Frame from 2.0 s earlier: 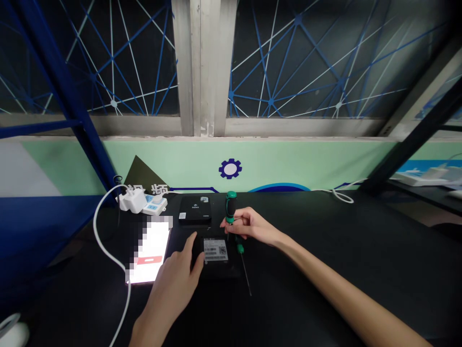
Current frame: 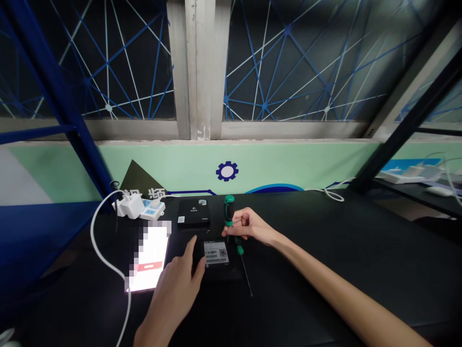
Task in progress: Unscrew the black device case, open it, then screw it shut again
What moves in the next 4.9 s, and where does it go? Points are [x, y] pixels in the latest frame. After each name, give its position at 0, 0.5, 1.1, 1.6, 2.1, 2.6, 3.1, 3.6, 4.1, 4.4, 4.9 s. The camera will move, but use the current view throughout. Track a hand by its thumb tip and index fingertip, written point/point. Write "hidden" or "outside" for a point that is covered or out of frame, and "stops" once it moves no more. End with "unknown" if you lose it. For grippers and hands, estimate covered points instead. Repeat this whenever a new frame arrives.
green-handled screwdriver: [229, 215] [230, 216] [231, 215] [230, 216] [229, 216] [231, 215] [230, 215] [231, 216] [238, 205] [242, 204] [237, 216]
right hand: [227, 232]/[230, 233] [226, 233]/[223, 234] [227, 233]/[222, 233] [226, 232]/[226, 230] [226, 233]/[225, 234] [227, 232]/[224, 233] [226, 233]/[227, 230] [228, 235]/[229, 231] [230, 218]/[229, 219] [229, 213]/[230, 213] [225, 223]/[227, 225]

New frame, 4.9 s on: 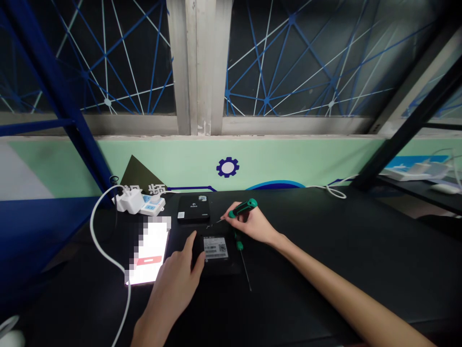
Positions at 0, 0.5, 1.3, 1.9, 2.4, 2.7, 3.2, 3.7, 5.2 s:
green-handled screwdriver: [237, 211] [240, 216] [252, 199] [243, 220] [243, 220] [242, 221] stops
green-handled screwdriver: [240, 246] [240, 246] [240, 246] [240, 246] [240, 246] [240, 246] [240, 246] [248, 246] [237, 200]
black case cover with white label: [216, 252] [216, 252] [216, 252] [220, 261] [221, 258] [218, 253] [215, 250] stops
left hand: [201, 252]/[195, 233] [200, 251]/[194, 232] [205, 253]/[193, 235] [208, 253]/[203, 239] [219, 273]/[211, 237] [213, 265]/[205, 233] stops
right hand: [224, 219]/[226, 221] [227, 226]/[229, 224] [239, 194]/[248, 204] [232, 215]/[243, 218] [234, 218]/[242, 217] [234, 218]/[242, 218] [234, 231]/[254, 233] [235, 234]/[255, 239] [239, 194]/[250, 206]

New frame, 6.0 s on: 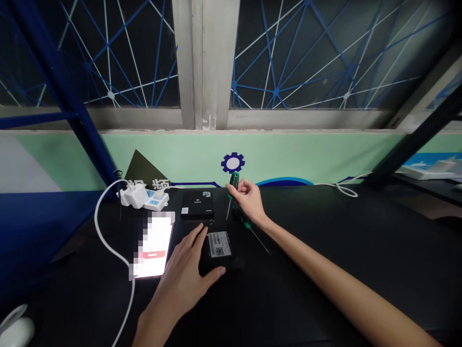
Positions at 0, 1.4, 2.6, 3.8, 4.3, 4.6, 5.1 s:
green-handled screwdriver: [232, 190] [236, 190] [232, 195] [232, 197] [229, 198] [235, 192] [240, 210]
left hand: [219, 265]/[207, 228] [221, 268]/[207, 228] [219, 268]/[207, 227] [221, 278]/[211, 227] [223, 276]/[209, 227] [222, 276]/[209, 227] [221, 270]/[205, 225]
right hand: [227, 186]/[242, 193] [229, 189]/[232, 195] [224, 192]/[233, 202] [223, 195]/[232, 203] [220, 198]/[231, 205] [227, 189]/[233, 199] [238, 208]/[230, 191]

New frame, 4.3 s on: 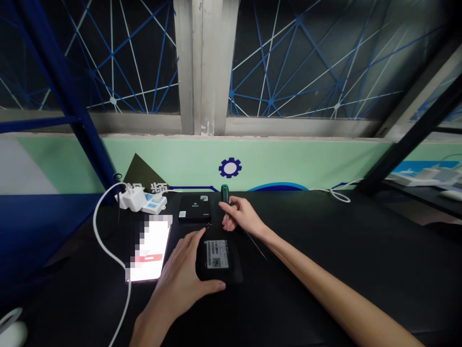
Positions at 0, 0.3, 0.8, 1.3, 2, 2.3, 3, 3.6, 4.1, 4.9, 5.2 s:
green-handled screwdriver: [248, 234] [248, 234] [248, 234] [248, 234] [246, 238] [248, 243] [251, 256] stops
green-handled screwdriver: [225, 201] [231, 195] [236, 213] [240, 239] [241, 242] [239, 246] stops
black case cover with white label: [217, 256] [217, 256] [216, 253] [216, 252] [216, 252] [216, 252] [216, 252] [215, 251] [214, 249] [213, 217] [205, 211]
left hand: [219, 279]/[207, 230] [219, 279]/[206, 230] [218, 273]/[202, 229] [216, 274]/[201, 230] [217, 273]/[202, 230] [217, 273]/[201, 228] [214, 266]/[199, 227] [190, 248]/[194, 227] [192, 243]/[194, 226] [190, 243]/[197, 232] [191, 245]/[196, 232]
right hand: [217, 201]/[228, 209] [224, 193]/[230, 202] [234, 212]/[228, 195] [226, 217]/[228, 219] [228, 213]/[234, 219] [229, 213]/[235, 219] [229, 238]/[222, 229] [227, 282]/[209, 235] [228, 278]/[224, 245] [221, 235]/[230, 219] [211, 226]/[222, 214]

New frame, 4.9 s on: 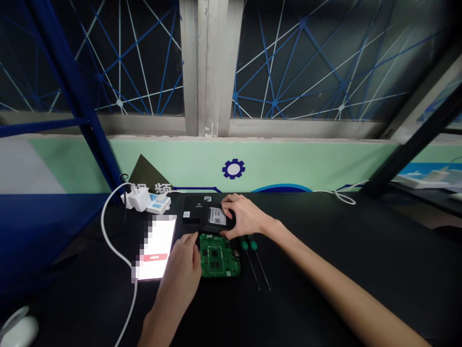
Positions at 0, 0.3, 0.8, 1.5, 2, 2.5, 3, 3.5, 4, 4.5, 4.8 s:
black case cover with white label: [217, 218] [209, 211] stops
green circuit board: [219, 256] [219, 256] [219, 256] [219, 256] [219, 256] [218, 254] [219, 250] [227, 236] [244, 214] [248, 210] [244, 215]
left hand: [194, 243]/[201, 233] [195, 245]/[200, 233] [195, 246]/[199, 232] [193, 247]/[200, 233] [191, 249]/[198, 232] [188, 251]/[199, 233] [194, 248]/[203, 233] stops
right hand: [225, 235]/[233, 219] [215, 227]/[225, 215] [213, 225]/[223, 214] [234, 241]/[229, 243] [233, 248]/[230, 245] [236, 247]/[235, 246] [234, 246]/[234, 245] [234, 235]/[234, 235] [242, 218]/[243, 218] [245, 216]/[246, 214] [241, 219]/[242, 219]

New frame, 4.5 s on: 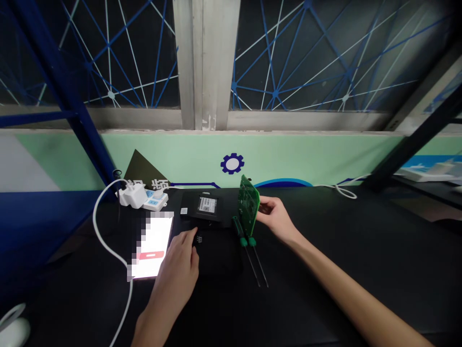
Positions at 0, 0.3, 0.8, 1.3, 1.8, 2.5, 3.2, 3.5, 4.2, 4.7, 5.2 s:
green circuit board: [248, 206] [243, 211] [229, 230] [222, 240] [220, 244] [217, 248] stops
right hand: [243, 212]/[246, 210] [240, 215]/[241, 215] [231, 230]/[232, 231] [230, 237]/[231, 238] [230, 240]/[230, 240] [231, 244]/[232, 243] [232, 244]/[231, 243] [233, 243]/[231, 242] [232, 243]/[231, 242] [225, 222]/[221, 209] [205, 223]/[206, 197]

